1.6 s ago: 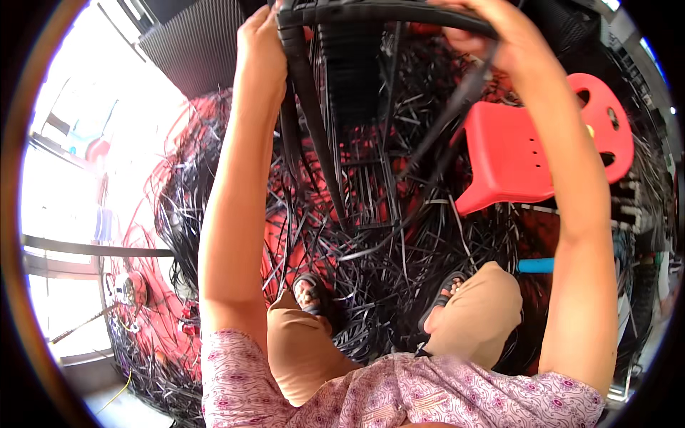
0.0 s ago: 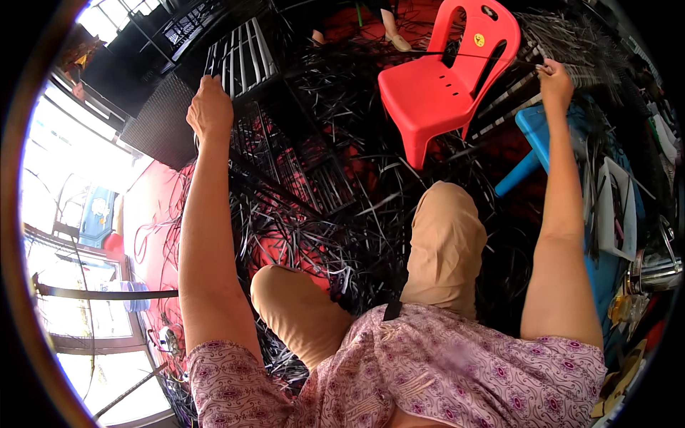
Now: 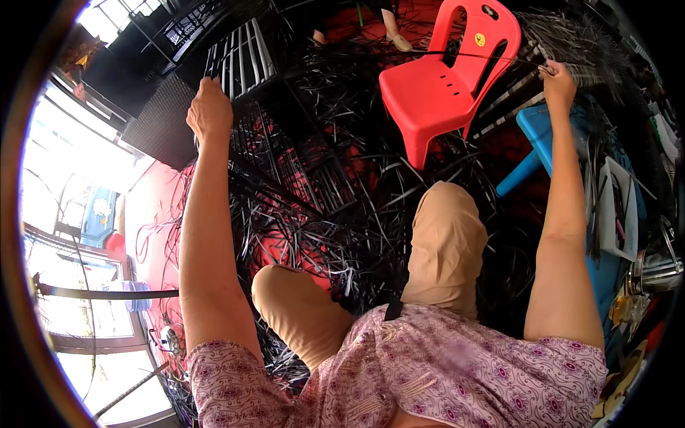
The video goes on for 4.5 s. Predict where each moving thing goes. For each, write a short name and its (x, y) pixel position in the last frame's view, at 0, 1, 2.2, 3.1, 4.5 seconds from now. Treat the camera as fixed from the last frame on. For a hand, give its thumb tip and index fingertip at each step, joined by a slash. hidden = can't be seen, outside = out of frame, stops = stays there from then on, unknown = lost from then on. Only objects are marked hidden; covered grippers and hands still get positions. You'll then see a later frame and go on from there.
black slatted metal furniture frame: (273, 123) (272, 128) (267, 115) (260, 92) (287, 105)
bunch of black plastic rattan strips: (236, 160) (245, 172) (236, 163) (248, 126) (247, 117)
left hand: (217, 80)/(212, 89) (219, 92)/(214, 104) (235, 80)/(226, 78) (236, 129)/(235, 125) (251, 122)/(242, 126)
right hand: (541, 65)/(548, 62) (294, 89)/(291, 91) (532, 144)/(539, 118) (535, 158)/(543, 129) (520, 151)/(530, 130)

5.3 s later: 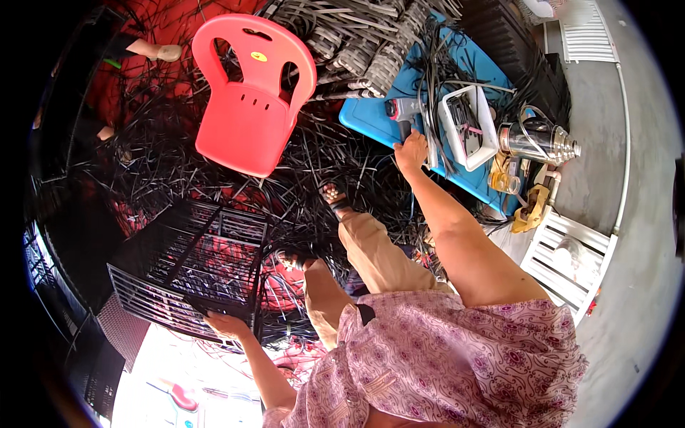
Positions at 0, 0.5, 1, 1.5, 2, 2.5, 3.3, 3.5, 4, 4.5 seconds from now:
black slatted metal furniture frame: (193, 273) (193, 273) (207, 351) stops
gray and red pneumatic staple gun: (404, 112) (415, 111) (447, 134) (362, 212) (309, 255) (303, 279) (300, 293) (303, 289) (291, 304) (290, 305)
bunch of black plastic rattan strips: (199, 308) (198, 309) (204, 307) (215, 333) (223, 334) (229, 324) (231, 315) stops
left hand: (210, 314)/(206, 317) (208, 313)/(205, 315) (217, 306)/(214, 302) (224, 342)/(230, 336) (240, 338)/(242, 336) (244, 328)/(245, 326) (244, 320)/(247, 318) stops
right hand: (398, 145)/(414, 131) (410, 135)/(416, 137) (441, 155)/(445, 153) (368, 241)/(370, 219) (319, 289)/(315, 267) (315, 311)/(311, 299) (319, 318)/(305, 309) (323, 317)/(311, 308) (308, 325)/(296, 322) (303, 323)/(292, 320)

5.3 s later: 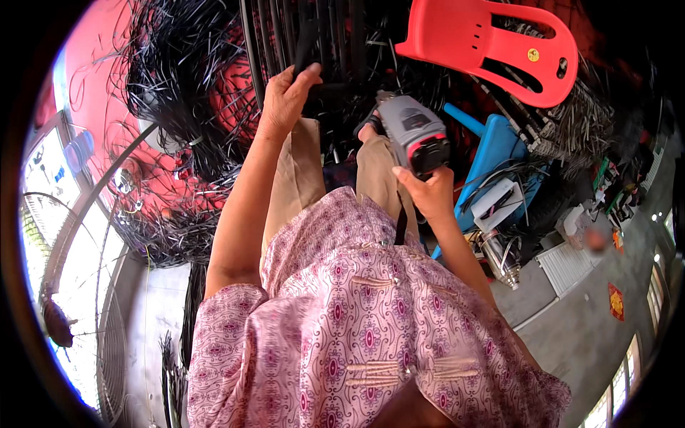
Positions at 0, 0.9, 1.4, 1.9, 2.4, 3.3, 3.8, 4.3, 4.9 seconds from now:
gray and red pneumatic staple gun: (414, 134) (457, 157) (444, 146) (460, 159) (441, 212) (419, 216) (430, 214) (449, 193) (448, 163)
bunch of black plastic rattan strips: (304, 51) (236, 73) (164, 134) (275, 25) (339, 37) (316, 17) (323, 14) (291, 32) (282, 50)
left hand: (316, 69)/(314, 85) (245, 77)/(260, 85) (175, 91)/(185, 108) (278, 21)/(276, 29) (338, 20)/(343, 45) (325, 25)/(316, 32) (334, 37)/(333, 40) (310, 55)/(311, 56) (302, 74)/(297, 67)
right hand: (398, 171)/(410, 161) (431, 178)/(438, 183) (427, 178)/(443, 158) (444, 187)/(459, 172) (426, 228)/(429, 227) (406, 232)/(406, 233) (418, 226)/(422, 227) (438, 205)/(444, 203) (430, 188)/(443, 176)

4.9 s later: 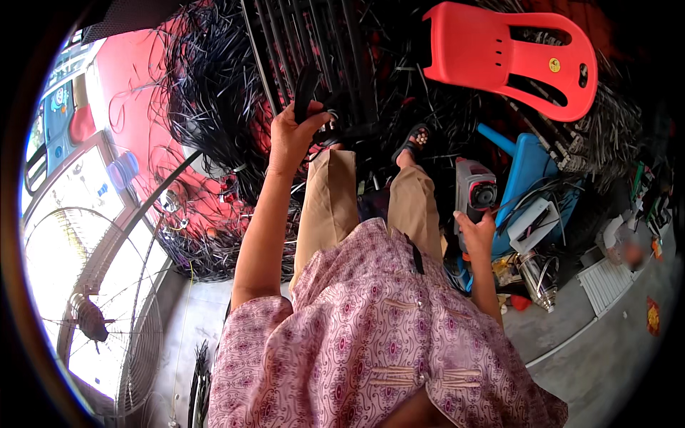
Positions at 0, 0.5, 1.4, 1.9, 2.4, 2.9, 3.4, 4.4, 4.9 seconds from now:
gray and red pneumatic staple gun: (475, 189) (474, 189) (470, 186) (462, 183) (416, 178) (408, 173) (402, 169) (400, 164) (478, 179)
bunch of black plastic rattan strips: (304, 94) (315, 101) (334, 125) (326, 100) (341, 103) (343, 105) (343, 105) (349, 107) (321, 103)
left hand: (326, 116)/(320, 110) (327, 116)/(321, 112) (331, 136)/(328, 126) (333, 120)/(326, 130) (349, 119)/(340, 130) (351, 120)/(344, 128) (352, 120)/(343, 128) (356, 121)/(348, 130) (329, 110)/(335, 121)
right hand: (457, 215)/(471, 203) (456, 214)/(467, 204) (451, 211)/(462, 199) (441, 211)/(450, 207) (417, 204)/(419, 194) (411, 199)/(415, 188) (409, 194)/(411, 179) (404, 193)/(410, 175) (458, 202)/(469, 201)

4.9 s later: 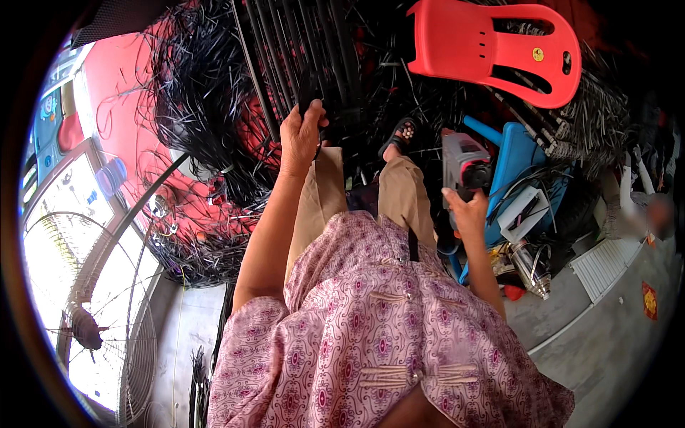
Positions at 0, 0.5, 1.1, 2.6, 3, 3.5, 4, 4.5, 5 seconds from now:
gray and red pneumatic staple gun: (466, 166) (490, 184) (481, 176) (393, 157) (392, 154) (386, 152) (425, 146) (419, 68) (383, 71)
bunch of black plastic rattan strips: (307, 94) (229, 128) (302, 82) (332, 96) (331, 97) (333, 99) (330, 91) (322, 74) (320, 78)
left hand: (315, 101)/(322, 112) (242, 131)/(258, 144) (307, 96)/(306, 101) (338, 106)/(323, 113) (338, 107)/(323, 112) (340, 109)/(326, 112) (337, 102)/(326, 104) (330, 90)/(330, 102) (331, 92)/(331, 101)
right hand: (447, 189)/(457, 188) (471, 199)/(478, 200) (460, 197)/(467, 197) (398, 182)/(400, 168) (396, 179)/(400, 165) (395, 180)/(398, 160) (410, 176)/(422, 165) (407, 100)/(409, 76) (373, 92)/(375, 82)

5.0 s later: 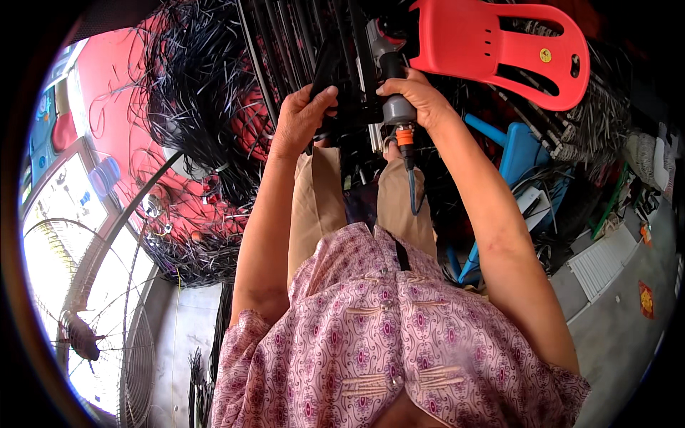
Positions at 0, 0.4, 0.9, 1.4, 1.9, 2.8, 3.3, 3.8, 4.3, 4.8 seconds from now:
gray and red pneumatic staple gun: (391, 66) (393, 66) (393, 70) (391, 72) (388, 69) (393, 75) (391, 77) (423, 74) (464, 107) (457, 124)
bunch of black plastic rattan strips: (322, 73) (324, 72) (324, 70) (323, 71) (318, 72) (278, 76) (314, 68) (330, 99) (323, 85) (310, 78)
left hand: (335, 89)/(334, 99) (336, 89)/(336, 98) (336, 89)/(336, 99) (336, 88)/(335, 99) (332, 89)/(332, 98) (296, 85)/(306, 97) (325, 85)/(334, 94) (330, 85)/(344, 96) (317, 80)/(339, 93) (329, 95)/(331, 96)
right hand: (380, 89)/(381, 78) (383, 87)/(382, 77) (382, 90)/(385, 78) (383, 96)/(379, 83) (382, 92)/(376, 79) (381, 91)/(380, 77) (378, 91)/(377, 76) (412, 102)/(416, 77) (451, 146)/(461, 110) (444, 164)/(454, 127)

